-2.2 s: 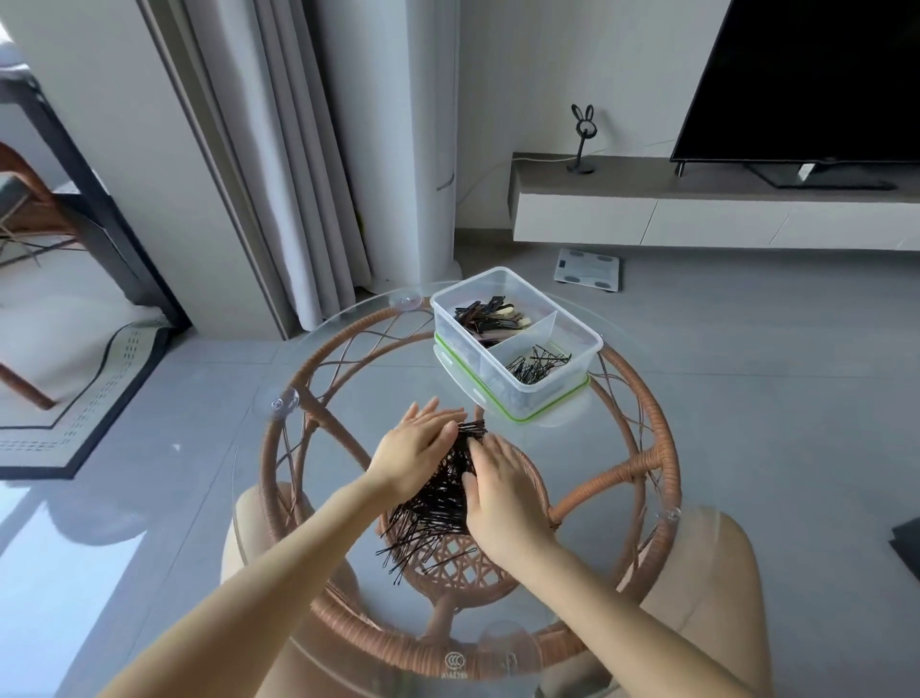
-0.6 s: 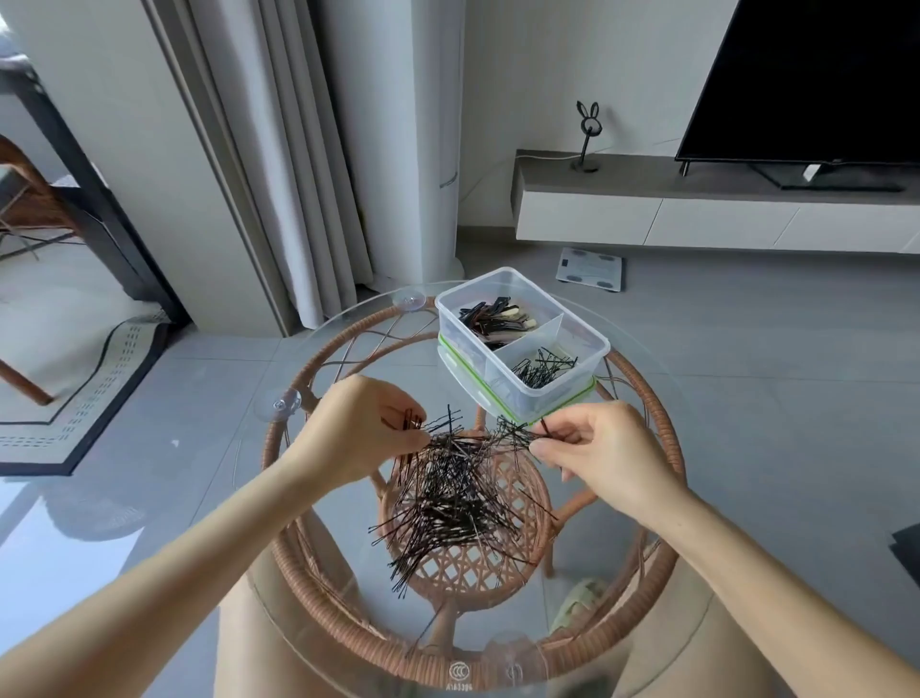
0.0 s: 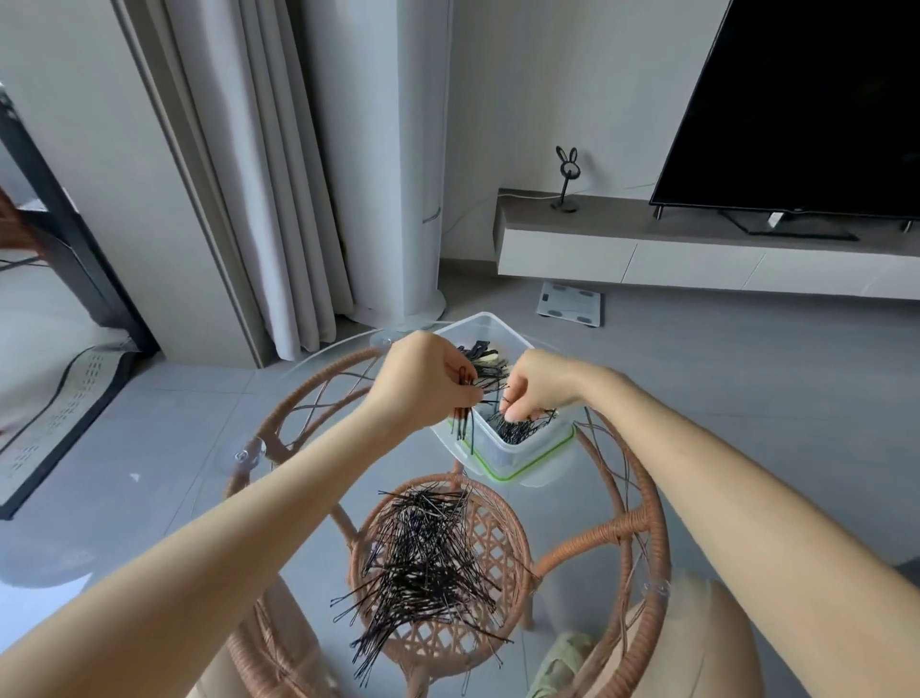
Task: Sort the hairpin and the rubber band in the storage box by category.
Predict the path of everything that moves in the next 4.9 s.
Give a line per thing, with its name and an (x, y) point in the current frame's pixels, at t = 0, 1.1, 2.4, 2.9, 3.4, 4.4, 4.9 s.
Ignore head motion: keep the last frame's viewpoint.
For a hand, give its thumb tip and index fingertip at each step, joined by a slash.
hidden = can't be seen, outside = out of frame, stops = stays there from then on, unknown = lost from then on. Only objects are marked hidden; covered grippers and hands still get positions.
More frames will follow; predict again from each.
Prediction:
left hand: (474, 391)/(473, 386) (517, 382)/(508, 391) (425, 597)/(408, 498) (419, 597)/(391, 544) (377, 560)/(383, 527) (402, 465)/(406, 443) (464, 431)/(465, 414)
right hand: (508, 420)/(503, 415) (555, 459)/(551, 449) (452, 590)/(468, 523) (414, 599)/(444, 513) (471, 568)/(472, 530) (537, 411)/(535, 395) (521, 412)/(519, 400)

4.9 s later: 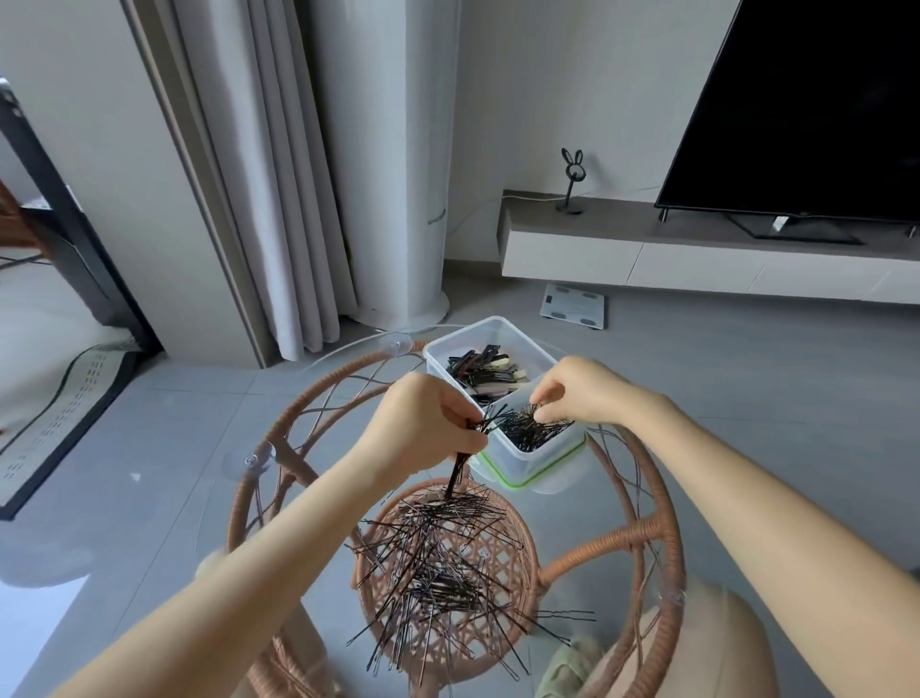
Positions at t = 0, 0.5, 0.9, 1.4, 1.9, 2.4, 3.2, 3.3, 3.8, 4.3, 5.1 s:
bunch of black hairpins: (438, 568) (438, 568) (438, 568) (441, 573) (436, 572) (438, 601) (440, 583) (440, 574) (433, 565) (436, 549) (443, 444)
left hand: (479, 439)/(480, 422) (540, 404)/(538, 418) (510, 383)/(515, 385) (411, 509)/(408, 470) (432, 482)/(432, 451) (440, 538)/(465, 537) (440, 641)/(406, 559) (426, 608)/(401, 577) (395, 572)/(392, 552) (390, 526)/(382, 510) (450, 451)/(444, 446)
right hand: (533, 418)/(531, 406) (596, 402)/(588, 406) (590, 506)/(591, 493) (509, 601)/(496, 583) (479, 534)/(478, 496) (484, 531)/(468, 500) (431, 636)/(456, 534) (436, 614)/(453, 528) (488, 583)/(477, 512) (541, 504)/(545, 430) (543, 408)/(533, 413)

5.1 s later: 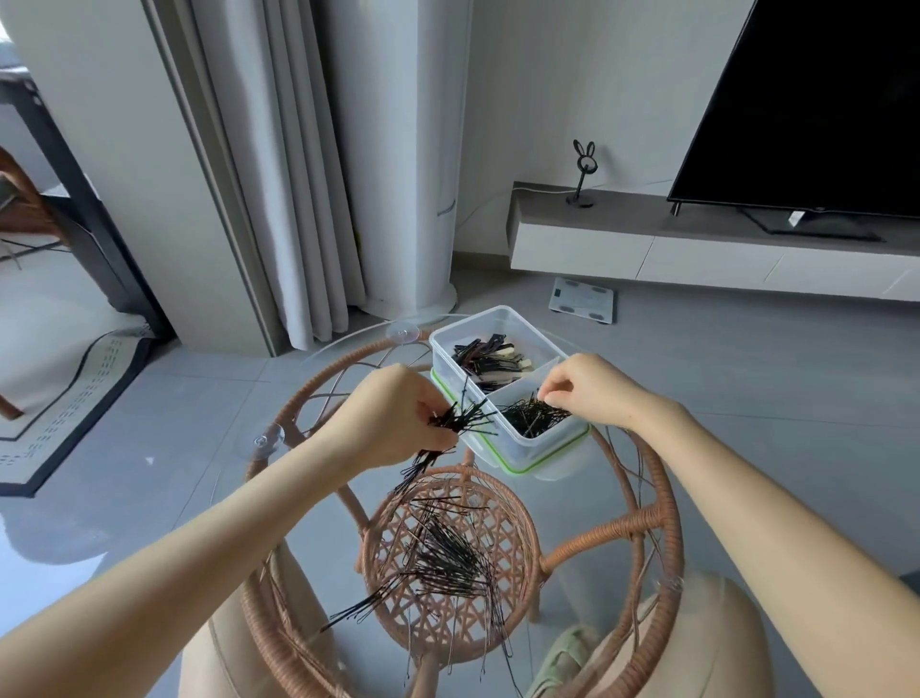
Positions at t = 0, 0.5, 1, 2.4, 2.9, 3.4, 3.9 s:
bunch of black hairpins: (448, 429) (441, 560) (441, 560) (441, 560) (443, 560) (439, 542) (439, 560)
left hand: (454, 434)/(449, 428) (556, 404)/(532, 403) (479, 406)/(476, 415) (441, 620)/(382, 532) (447, 596)/(432, 533) (384, 557)/(411, 524) (420, 567)/(439, 528)
right hand: (548, 395)/(538, 401) (612, 383)/(594, 380) (557, 489)/(547, 476) (506, 596)/(516, 521) (448, 595)/(442, 540) (477, 556)/(472, 542) (547, 425)/(546, 417)

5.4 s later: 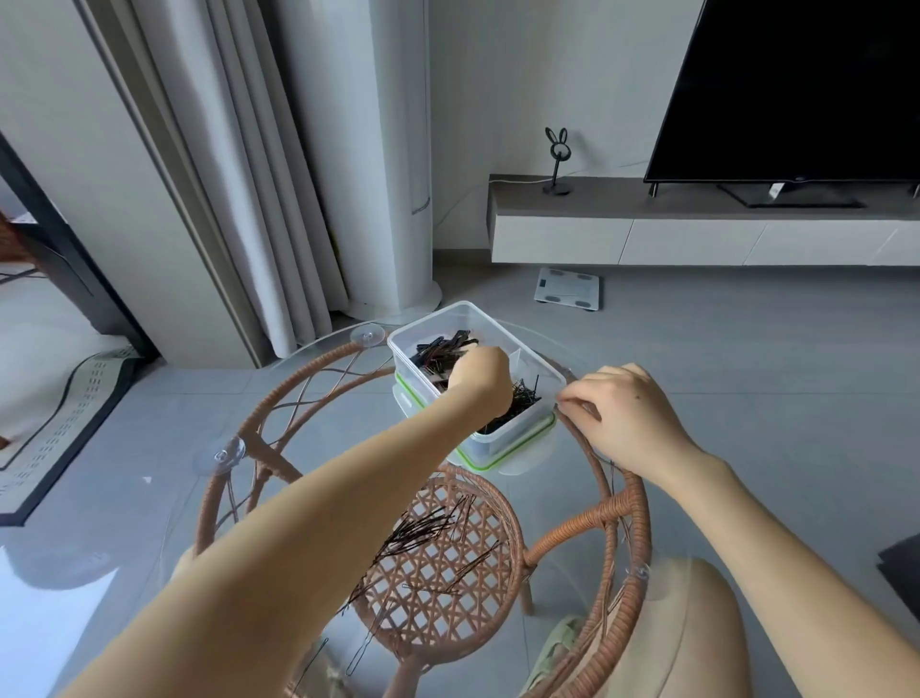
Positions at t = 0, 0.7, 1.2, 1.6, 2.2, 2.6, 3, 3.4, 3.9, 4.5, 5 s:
bunch of black hairpins: (503, 406) (401, 546) (419, 536) (422, 579) (387, 583) (411, 591) (408, 581) (421, 558) (407, 576) (440, 440) (505, 408)
left hand: (481, 384)/(489, 394) (435, 439)/(440, 441) (380, 538)/(366, 489) (416, 491)/(423, 463) (398, 584)/(387, 536) (407, 615)/(395, 556) (386, 569)/(387, 570) (384, 571)/(382, 562) (373, 564)/(380, 569) (422, 451)/(424, 453) (496, 381)/(482, 394)
right hand: (565, 399)/(559, 403) (547, 507)/(541, 484) (465, 537)/(481, 488) (433, 576)/(408, 527) (433, 581)/(409, 529) (423, 603)/(418, 529) (447, 545)/(428, 553) (469, 519)/(469, 520) (545, 362)/(528, 377) (531, 377)/(525, 384) (547, 474)/(539, 468)

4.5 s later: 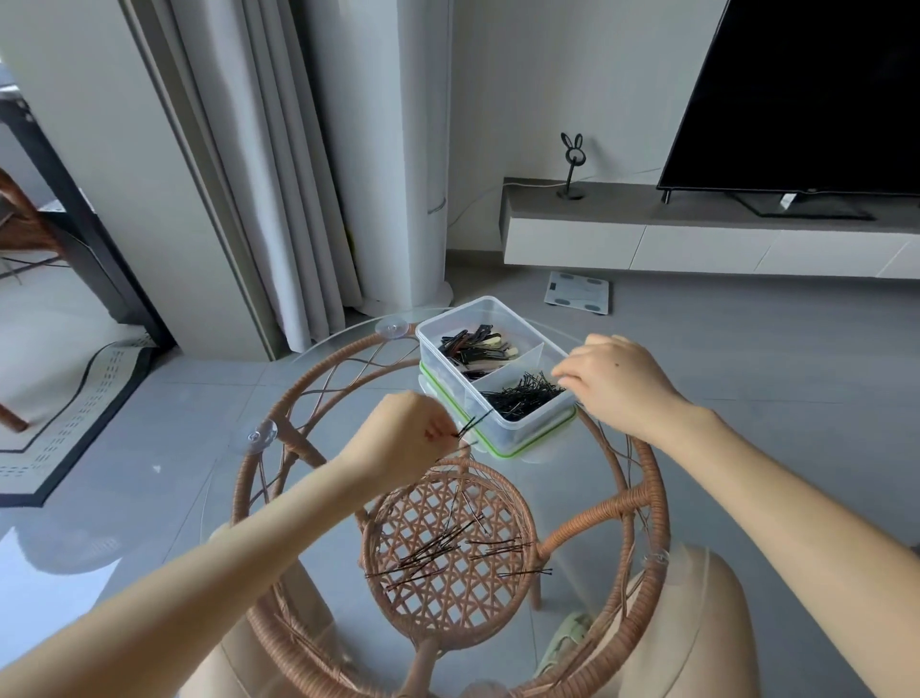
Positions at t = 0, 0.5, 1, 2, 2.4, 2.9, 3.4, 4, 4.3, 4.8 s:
bunch of black hairpins: (471, 425) (529, 399) (529, 399) (425, 529) (463, 423) (524, 398) stops
left hand: (455, 434)/(455, 436) (520, 373)/(507, 385) (457, 552)/(429, 521) (421, 545)/(414, 530) (461, 419)/(450, 430) (533, 374)/(523, 378) (440, 504)/(427, 493) (405, 508)/(427, 513) (438, 432)/(450, 438) (437, 341)/(416, 334)
right hand: (558, 369)/(550, 375) (572, 460)/(564, 456) (495, 574)/(495, 508) (549, 401)/(547, 403) (538, 371)/(544, 396) (603, 403)/(587, 411) (450, 540)/(466, 470) (499, 510)/(477, 507) (556, 469)/(527, 465) (559, 386)/(531, 391)

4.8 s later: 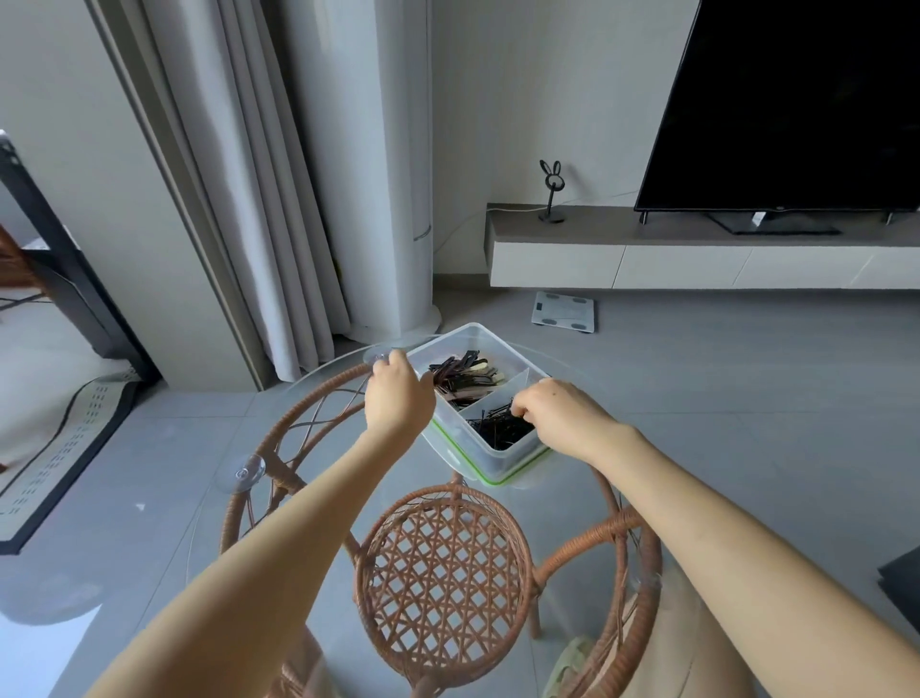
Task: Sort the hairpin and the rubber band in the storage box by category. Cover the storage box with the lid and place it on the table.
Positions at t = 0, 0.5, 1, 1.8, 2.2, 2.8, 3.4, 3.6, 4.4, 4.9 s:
bunch of black hairpins: (500, 427) (513, 423) (483, 560) (487, 552) (487, 552) hidden hidden hidden hidden hidden
clear divided storage box: (482, 402) (486, 399) (428, 553) stops
clear lid with green rim: (482, 449) (482, 449) (482, 449) (467, 424) (459, 379) (404, 542) (397, 575) (412, 555) (406, 562) (404, 562)
left hand: (424, 370)/(403, 363) (404, 372)/(414, 376) (312, 541)/(320, 507) (352, 427)/(362, 397) (332, 386)/(343, 401) (322, 509)/(305, 523) (315, 531)/(307, 539) stops
right hand: (545, 411)/(518, 416) (528, 439)/(532, 447) (527, 551)/(527, 538) (534, 437)/(562, 418) (510, 350)/(505, 326) (513, 579)/(476, 567) (519, 626)/(472, 616) (524, 524)/(532, 470) (510, 525)/(521, 508) (513, 521)/(515, 515)

